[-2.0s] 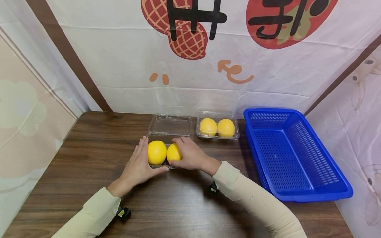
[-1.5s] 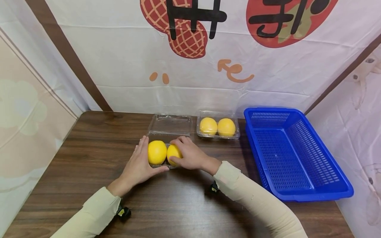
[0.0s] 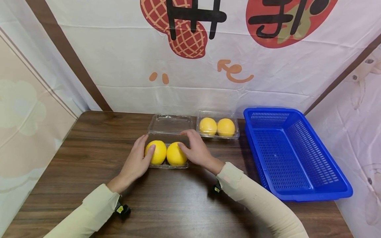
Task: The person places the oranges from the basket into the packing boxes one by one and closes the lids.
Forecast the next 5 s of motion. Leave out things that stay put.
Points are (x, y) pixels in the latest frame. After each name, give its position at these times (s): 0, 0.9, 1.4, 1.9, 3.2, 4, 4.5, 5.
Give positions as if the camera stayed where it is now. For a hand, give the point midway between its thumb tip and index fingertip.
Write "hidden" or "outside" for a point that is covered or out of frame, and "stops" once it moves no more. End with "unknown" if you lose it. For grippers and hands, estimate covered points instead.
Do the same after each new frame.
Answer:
left hand: (144, 140) (138, 136) (139, 135) (140, 135) (141, 134) (139, 129) (137, 125) (135, 123)
right hand: (172, 139) (182, 138) (182, 138) (182, 137) (182, 136) (182, 132) (182, 126) (183, 125)

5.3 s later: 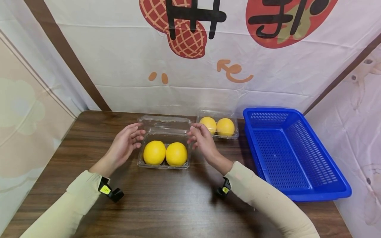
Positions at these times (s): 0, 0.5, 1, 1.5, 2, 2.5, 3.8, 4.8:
clear plastic clamshell box: (165, 143) (165, 146) (165, 148) stops
left hand: (133, 125) (131, 126) (132, 130) (132, 138) (131, 143) (132, 147) (134, 161) (135, 165)
right hand: (183, 126) (184, 130) (182, 134) (182, 142) (181, 147) (182, 150) (180, 163) (179, 168)

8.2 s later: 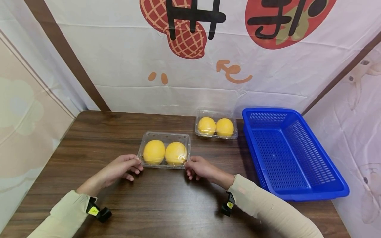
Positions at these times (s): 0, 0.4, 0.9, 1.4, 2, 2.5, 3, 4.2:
clear plastic clamshell box: (165, 150) (165, 149) (166, 146) (167, 141) (168, 135) (169, 131) (171, 127) (172, 125)
orange: (176, 153) (176, 152) (176, 149) (177, 145) (178, 138) (179, 134) (181, 131) (182, 129)
left hand: (135, 163) (136, 161) (137, 158) (138, 152) (141, 146) (142, 141) (143, 138) (145, 137)
right hand: (178, 167) (178, 165) (178, 162) (178, 158) (178, 151) (178, 147) (179, 145) (179, 144)

